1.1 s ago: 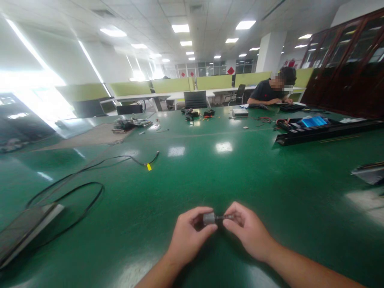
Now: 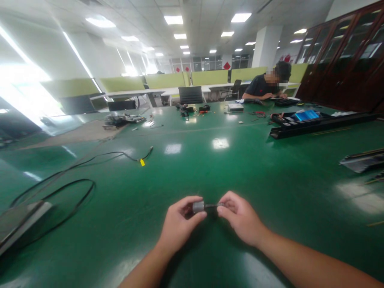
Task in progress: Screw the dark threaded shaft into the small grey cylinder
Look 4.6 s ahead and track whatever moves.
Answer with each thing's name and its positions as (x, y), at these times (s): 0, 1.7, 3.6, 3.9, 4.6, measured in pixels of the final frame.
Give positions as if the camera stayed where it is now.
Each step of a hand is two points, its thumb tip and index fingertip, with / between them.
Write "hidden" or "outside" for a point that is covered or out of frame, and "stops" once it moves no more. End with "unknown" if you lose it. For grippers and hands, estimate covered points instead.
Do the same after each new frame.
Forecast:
small grey cylinder with dark threaded shaft: (202, 206) outside hidden hidden (207, 213)
right hand: (218, 209)/(220, 208) (210, 235)/(205, 230) (211, 257)/(200, 247) (212, 259)/(201, 248) (222, 223)/(216, 200)

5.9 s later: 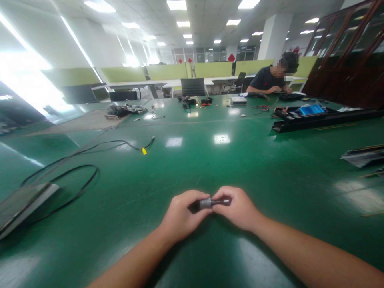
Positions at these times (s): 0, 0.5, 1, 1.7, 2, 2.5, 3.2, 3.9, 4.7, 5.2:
small grey cylinder with dark threaded shaft: (209, 203) (209, 202) (209, 202) (208, 202) (208, 201) (207, 198) (205, 198) (203, 196) (201, 194) (199, 194)
left hand: (211, 209)/(210, 200) (210, 209)/(209, 199) (210, 208)/(209, 198) (209, 207)/(208, 197) (208, 206)/(208, 197) (207, 204)/(207, 195) (206, 203)/(206, 193) (204, 203)/(204, 192) (201, 201)/(201, 189) (200, 200)/(200, 189)
right hand: (213, 206)/(212, 205) (213, 206)/(213, 204) (214, 206)/(214, 205) (214, 205)/(215, 204) (214, 204)/(214, 203) (213, 201)/(214, 202) (214, 200)/(213, 200) (214, 198)/(213, 199) (215, 196)/(215, 197) (216, 195)/(215, 196)

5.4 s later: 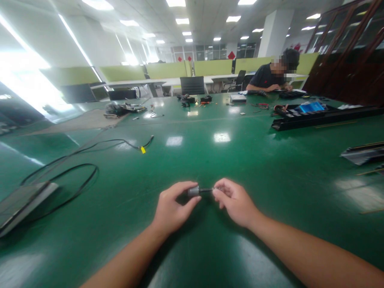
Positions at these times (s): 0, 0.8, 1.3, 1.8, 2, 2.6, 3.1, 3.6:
small grey cylinder with dark threaded shaft: (197, 191) (196, 191) (196, 190) (195, 189) (192, 186) (150, 182) (99, 220) outside
left hand: (198, 198)/(198, 186) (198, 197)/(197, 186) (196, 195)/(197, 186) (196, 194)/(195, 184) (195, 191)/(192, 182) (161, 189)/(154, 179) unknown
right hand: (214, 192)/(213, 193) (215, 191)/(215, 192) (215, 191)/(215, 192) (215, 193)/(215, 192) (219, 183)/(218, 188) (229, 171)/(224, 185) (217, 181)/(216, 192) (205, 237)/(198, 225)

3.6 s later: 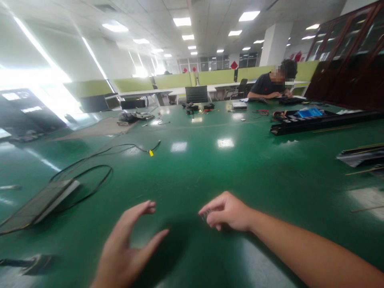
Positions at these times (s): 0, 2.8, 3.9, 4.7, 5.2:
small grey cylinder with dark threaded shaft: (31, 263) (117, 202) (203, 191) stops
left hand: (160, 231)/(149, 203) (123, 205)/(115, 192) (204, 199)/(205, 191) (205, 200)/(207, 197) unknown
right hand: (203, 224)/(198, 216) (205, 247)/(193, 223) (212, 201)/(208, 192) (209, 201)/(207, 198) (210, 202)/(209, 198)

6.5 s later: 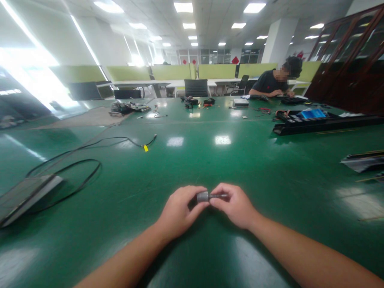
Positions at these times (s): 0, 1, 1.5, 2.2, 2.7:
small grey cylinder with dark threaded shaft: (206, 196) (205, 196) (204, 194) (201, 192) (199, 191)
left hand: (205, 203)/(206, 193) (204, 203)/(204, 192) (203, 201)/(204, 190) (200, 200)/(201, 188) (198, 198)/(199, 187)
right hand: (211, 201)/(212, 200) (213, 199)/(214, 199) (214, 196)/(215, 197) (215, 194)/(216, 195) (216, 192)/(217, 194)

